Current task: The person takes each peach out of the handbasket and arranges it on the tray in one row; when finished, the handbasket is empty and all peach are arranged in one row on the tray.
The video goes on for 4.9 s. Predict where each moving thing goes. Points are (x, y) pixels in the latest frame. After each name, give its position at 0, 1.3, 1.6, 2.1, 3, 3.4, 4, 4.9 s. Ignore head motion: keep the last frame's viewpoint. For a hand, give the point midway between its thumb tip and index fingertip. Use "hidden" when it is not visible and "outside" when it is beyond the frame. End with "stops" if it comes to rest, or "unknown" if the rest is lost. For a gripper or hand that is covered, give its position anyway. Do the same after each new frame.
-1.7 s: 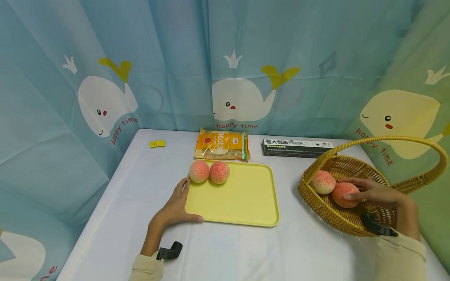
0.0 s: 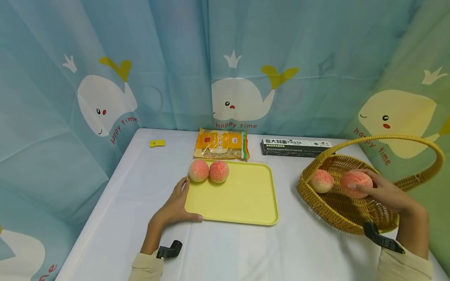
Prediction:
pink peach: (356, 184) (312, 196) (295, 193) (267, 180) (242, 174) stops
right hand: (361, 181) (318, 193) (301, 192) (272, 177) (249, 170) stops

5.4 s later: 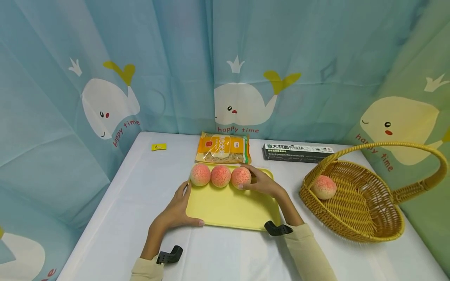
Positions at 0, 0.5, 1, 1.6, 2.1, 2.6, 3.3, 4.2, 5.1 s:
right hand: (249, 175) (250, 175) (253, 173) (261, 172) (264, 174) (282, 180) (336, 190) (337, 179) (330, 183)

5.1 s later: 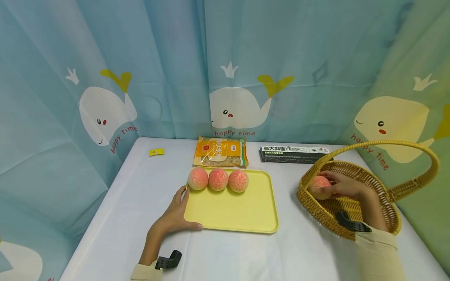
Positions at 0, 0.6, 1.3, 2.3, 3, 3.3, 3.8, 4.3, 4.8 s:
pink and cream peach: (320, 187) (321, 183) (330, 180) (339, 183) (324, 185) (314, 181) (294, 176) (276, 177) (263, 182)
right hand: (327, 183) (328, 178) (333, 176) (342, 178) (328, 184) (319, 179) (299, 175) (282, 176) (269, 181)

